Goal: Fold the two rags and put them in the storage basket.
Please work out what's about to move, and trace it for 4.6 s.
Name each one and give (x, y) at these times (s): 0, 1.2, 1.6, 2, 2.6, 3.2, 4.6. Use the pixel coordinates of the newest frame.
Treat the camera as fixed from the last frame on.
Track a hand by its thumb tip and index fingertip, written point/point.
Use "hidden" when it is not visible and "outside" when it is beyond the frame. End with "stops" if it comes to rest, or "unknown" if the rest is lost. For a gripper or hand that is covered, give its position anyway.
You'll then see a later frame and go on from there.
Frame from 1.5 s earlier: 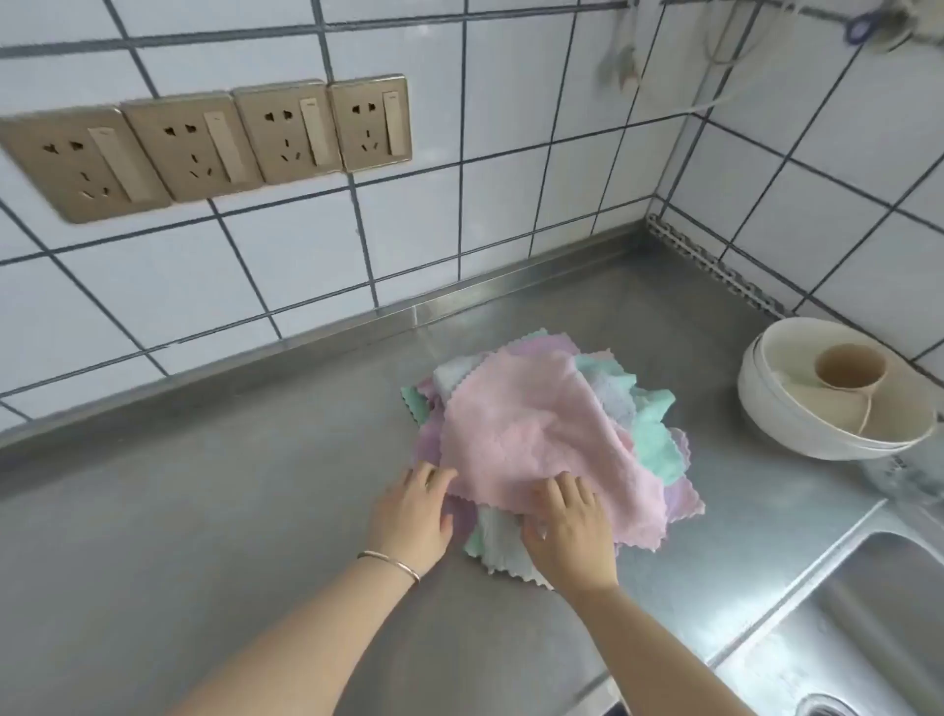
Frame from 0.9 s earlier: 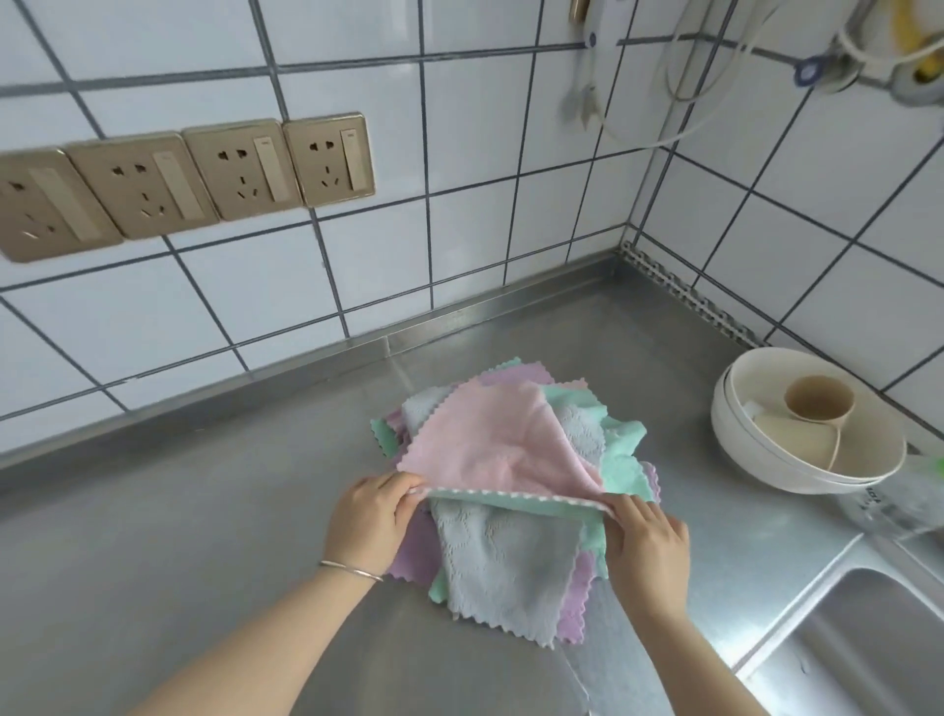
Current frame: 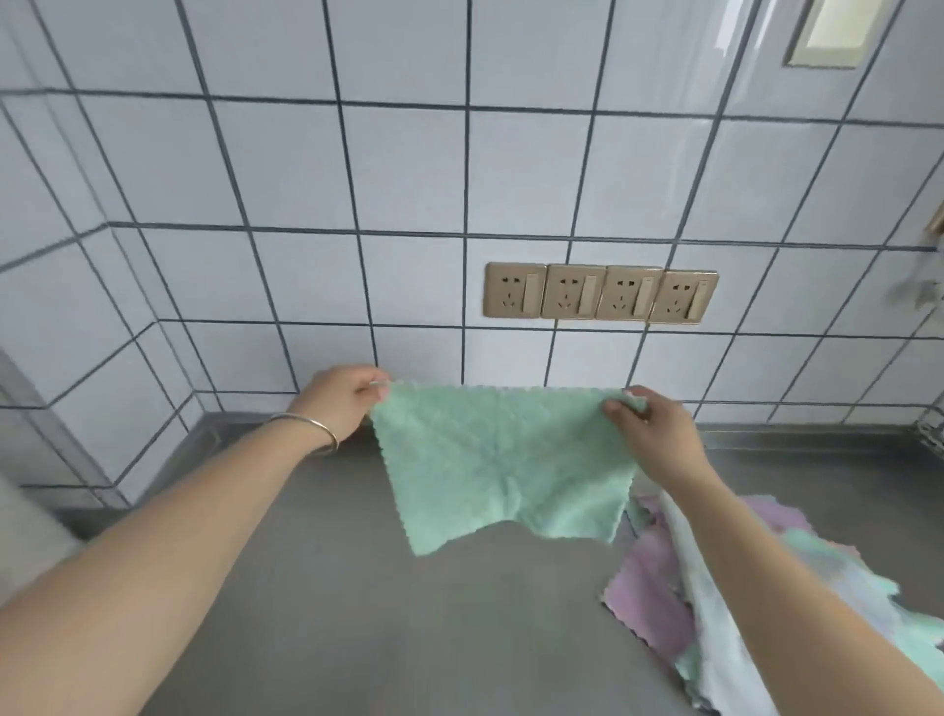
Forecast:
pink and green two-sided rag: (504, 461) (450, 645) (454, 652) (454, 640) (452, 632) (451, 636) (460, 681)
left hand: (385, 384)/(393, 388) (333, 573)/(336, 582) (353, 547)/(358, 558) (355, 541)/(350, 538) outside outside (364, 607)/(352, 624)
right hand: (607, 401)/(614, 422) (549, 575)/(547, 566) (533, 551)/(537, 570) (556, 566)/(563, 560) outside (576, 706)/(561, 697) (561, 629)/(563, 641)

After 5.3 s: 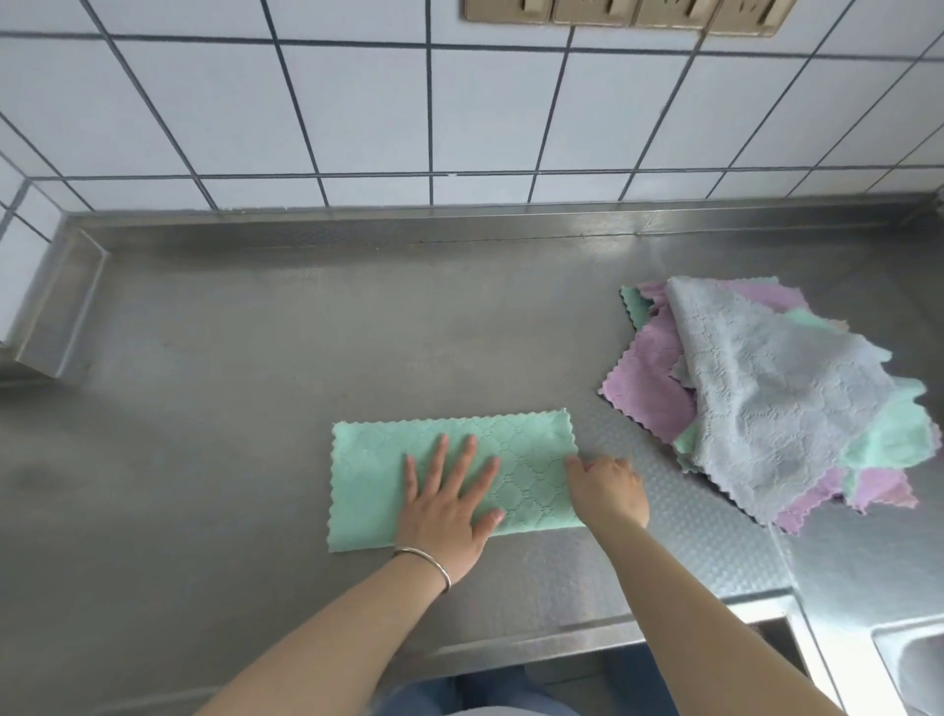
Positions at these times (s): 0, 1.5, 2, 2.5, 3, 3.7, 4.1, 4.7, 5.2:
pink and green two-sided rag: (454, 475) (399, 479) (393, 482) (397, 478) (403, 482) (508, 468) (666, 655) outside hidden
left hand: (496, 500)/(490, 458) (350, 454)/(355, 449) (339, 461)/(326, 444) (390, 487)/(372, 429) (353, 473)/(329, 481) (476, 424)/(468, 441) (664, 588)/(610, 613) unknown
right hand: (579, 452)/(592, 468) (440, 529)/(418, 455) (388, 532)/(399, 469) (413, 488)/(425, 432) (457, 476)/(464, 465) (549, 451)/(534, 458) outside/(734, 693) unknown

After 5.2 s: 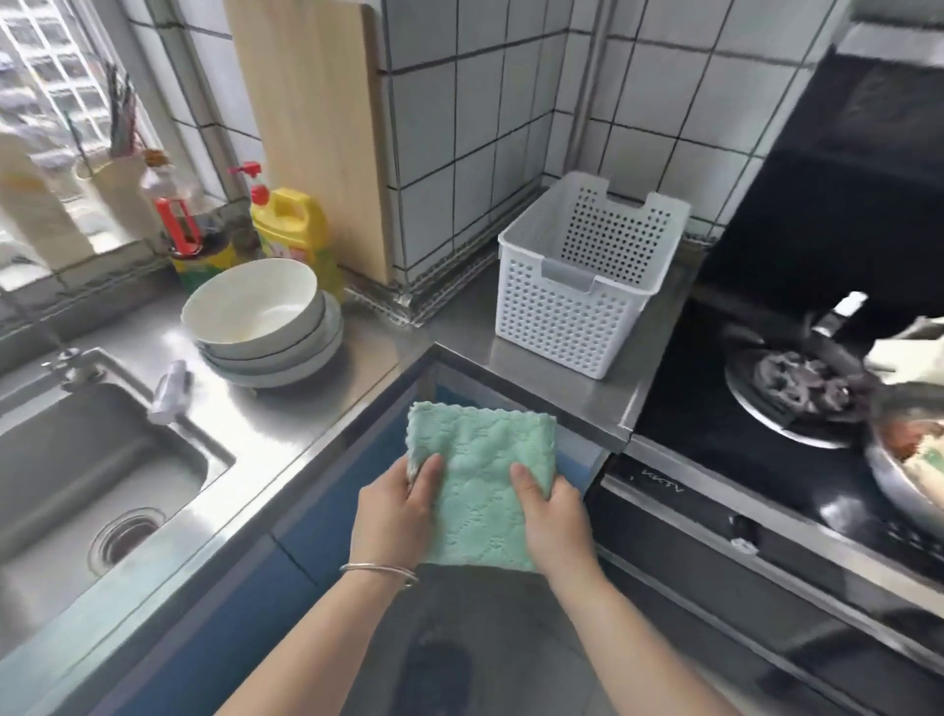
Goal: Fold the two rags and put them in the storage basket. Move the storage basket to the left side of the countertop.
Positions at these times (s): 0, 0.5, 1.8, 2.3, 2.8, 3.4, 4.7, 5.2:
pink and green two-sided rag: (481, 484) (564, 247) hidden hidden hidden hidden hidden hidden
white perforated storage basket: (587, 276) (587, 276) (587, 276) (587, 276) (587, 276) (587, 276) (536, 272) (303, 503)
left hand: (436, 452)/(446, 476) (532, 215)/(529, 238) unknown
right hand: (511, 458)/(508, 474) (594, 238)/(586, 242) unknown

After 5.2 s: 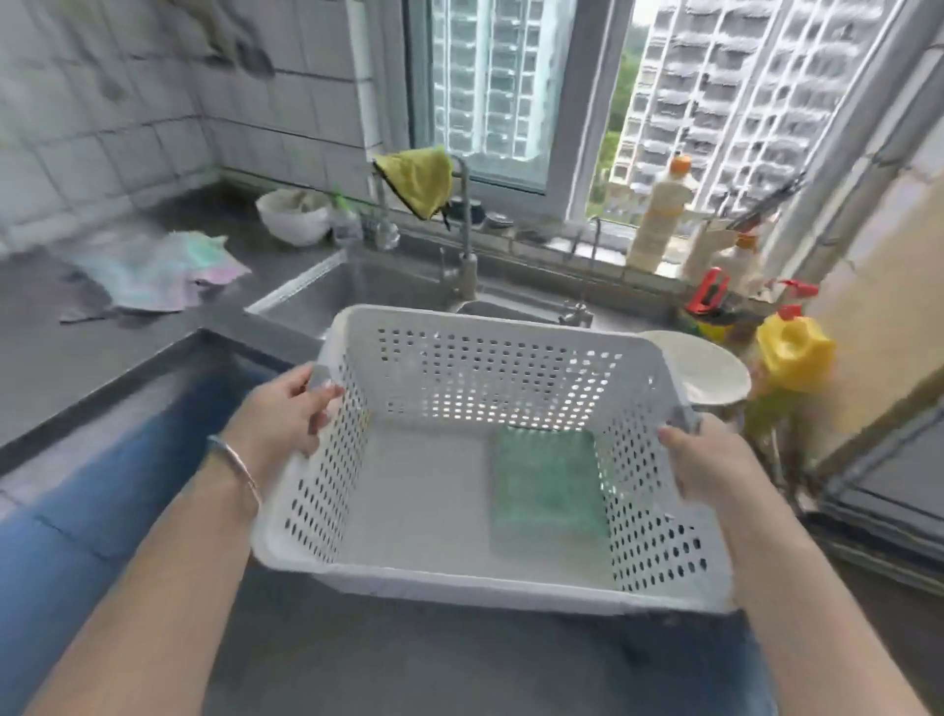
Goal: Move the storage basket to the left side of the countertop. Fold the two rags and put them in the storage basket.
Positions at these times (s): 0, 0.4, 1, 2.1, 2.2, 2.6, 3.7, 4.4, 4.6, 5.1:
gray and purple two-sided rag: (136, 270) (136, 270) (136, 270) (136, 270) (136, 270) (136, 270) (136, 270) (139, 272) (128, 262) (49, 222)
white perforated storage basket: (487, 461) (129, 432) outside outside outside outside outside stops
left hand: (333, 385)/(350, 382) outside outside outside outside outside (90, 296)/(99, 292) (129, 305)/(116, 296) (87, 272)/(94, 276) outside
right hand: (659, 422)/(658, 431) (267, 353)/(272, 362) outside outside outside outside (115, 314)/(127, 309) (124, 257)/(138, 278) (102, 235)/(110, 248) outside/(11, 154)

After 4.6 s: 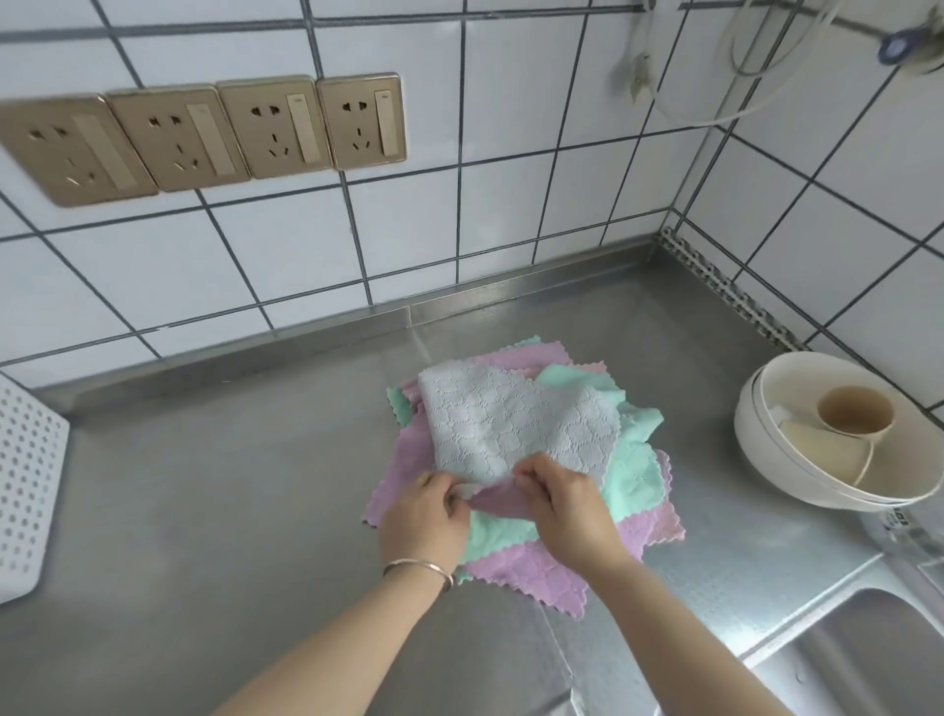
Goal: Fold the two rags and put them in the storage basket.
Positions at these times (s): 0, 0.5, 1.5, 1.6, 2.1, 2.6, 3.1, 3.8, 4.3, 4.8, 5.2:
gray and purple two-sided rag: (513, 431) (455, 401) (227, 571) (231, 592) (256, 638) (268, 630) (227, 623) (233, 636) (211, 712) (219, 692) (227, 685)
left hand: (457, 496)/(462, 493) (302, 376)/(298, 408) outside outside (72, 607)/(69, 616) (88, 577)/(101, 586) outside/(238, 676) outside outside outside (62, 710)/(74, 703)
right hand: (520, 470)/(515, 476) (437, 362)/(475, 366) (357, 691)/(324, 663) outside/(342, 681) (330, 503)/(341, 491) (372, 493)/(383, 496) outside/(242, 683) (367, 704)/(336, 680) (374, 663)/(388, 682) (332, 585)/(328, 601) (333, 577)/(335, 590)

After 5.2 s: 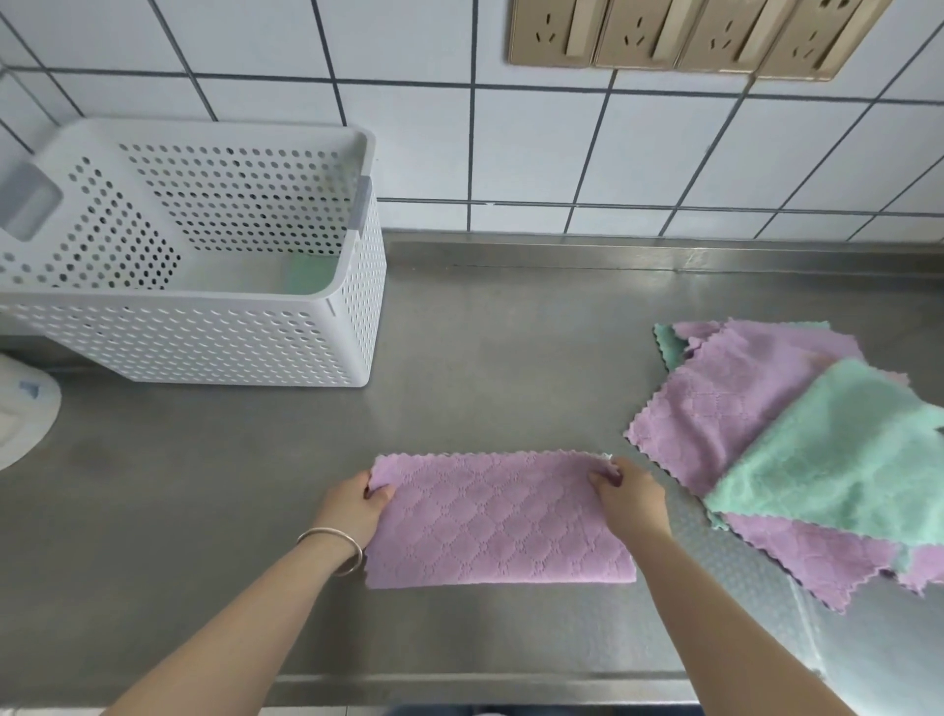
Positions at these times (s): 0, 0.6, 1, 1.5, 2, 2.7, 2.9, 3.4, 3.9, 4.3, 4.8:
gray and purple two-sided rag: (499, 520) (495, 516) (492, 517) (471, 516) (448, 513) (416, 520) (418, 520) (424, 514) (423, 518) (434, 531) (374, 532)
left hand: (386, 481)/(384, 480) (490, 531)/(481, 493) (535, 578)/(523, 519) (529, 472)/(528, 461) (437, 476)/(433, 487) (363, 499)/(355, 498) (363, 496)/(353, 497) (430, 528)/(405, 484) (398, 523)/(374, 497) (366, 529)/(364, 533) (314, 517)/(320, 547)
right hand: (599, 474)/(603, 485) (617, 504)/(634, 508) (606, 531)/(627, 533) (531, 547)/(539, 524) (473, 576)/(467, 497) (483, 561)/(455, 484) (477, 564)/(461, 505) (445, 523)/(447, 472) (459, 497)/(450, 456) (485, 507)/(484, 531) (404, 473)/(424, 506)

